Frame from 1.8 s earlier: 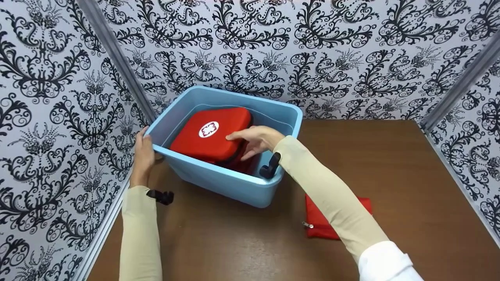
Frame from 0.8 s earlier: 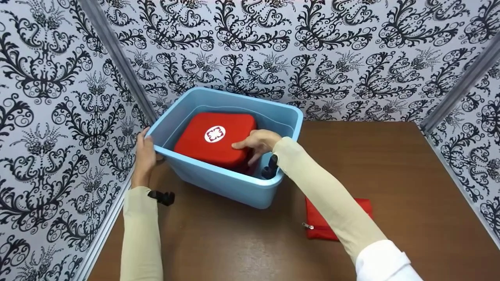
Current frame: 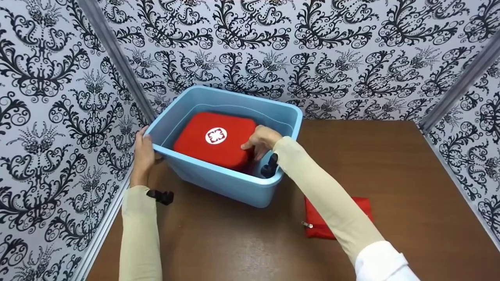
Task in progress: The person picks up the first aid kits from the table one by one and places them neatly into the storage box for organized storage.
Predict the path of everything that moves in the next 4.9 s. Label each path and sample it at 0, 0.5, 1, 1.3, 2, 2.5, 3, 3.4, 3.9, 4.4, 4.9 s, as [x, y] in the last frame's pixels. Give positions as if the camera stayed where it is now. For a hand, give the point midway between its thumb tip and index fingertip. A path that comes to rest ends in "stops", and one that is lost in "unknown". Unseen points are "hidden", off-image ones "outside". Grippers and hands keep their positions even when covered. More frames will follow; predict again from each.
red zippered first aid pouch with white cross: [332, 219] [332, 219] [332, 219] [332, 219] [332, 219] [332, 219] [332, 219] [332, 219] [332, 219] [332, 219] [344, 218]
right hand: [247, 149] [249, 136] [252, 121] [263, 123] [292, 143] [316, 163] [334, 181] [342, 191] [350, 202] [355, 206] [354, 209]

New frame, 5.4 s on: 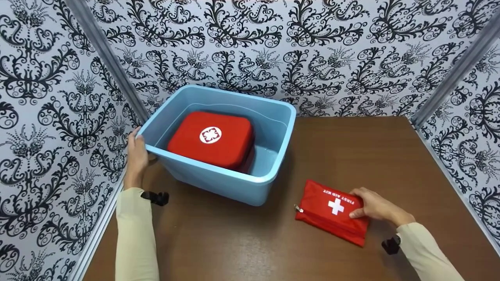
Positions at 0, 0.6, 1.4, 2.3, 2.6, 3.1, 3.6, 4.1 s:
red zippered first aid pouch with white cross: [334, 212] [331, 208] [327, 200] [328, 183] [330, 182] [330, 179] [314, 173] [298, 166]
right hand: [350, 208] [348, 202] [346, 197] [352, 185] [354, 184] [354, 181] [339, 176] [324, 168]

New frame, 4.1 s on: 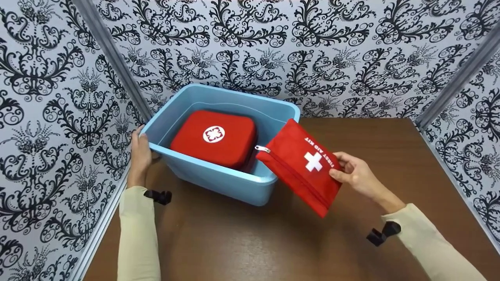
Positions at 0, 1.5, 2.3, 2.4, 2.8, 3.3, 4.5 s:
red zippered first aid pouch with white cross: [302, 167] [253, 143] [229, 139] [227, 137] [221, 134] [212, 136] hidden
right hand: [328, 169] [279, 143] [253, 133] [249, 130] [241, 124] [230, 128] unknown

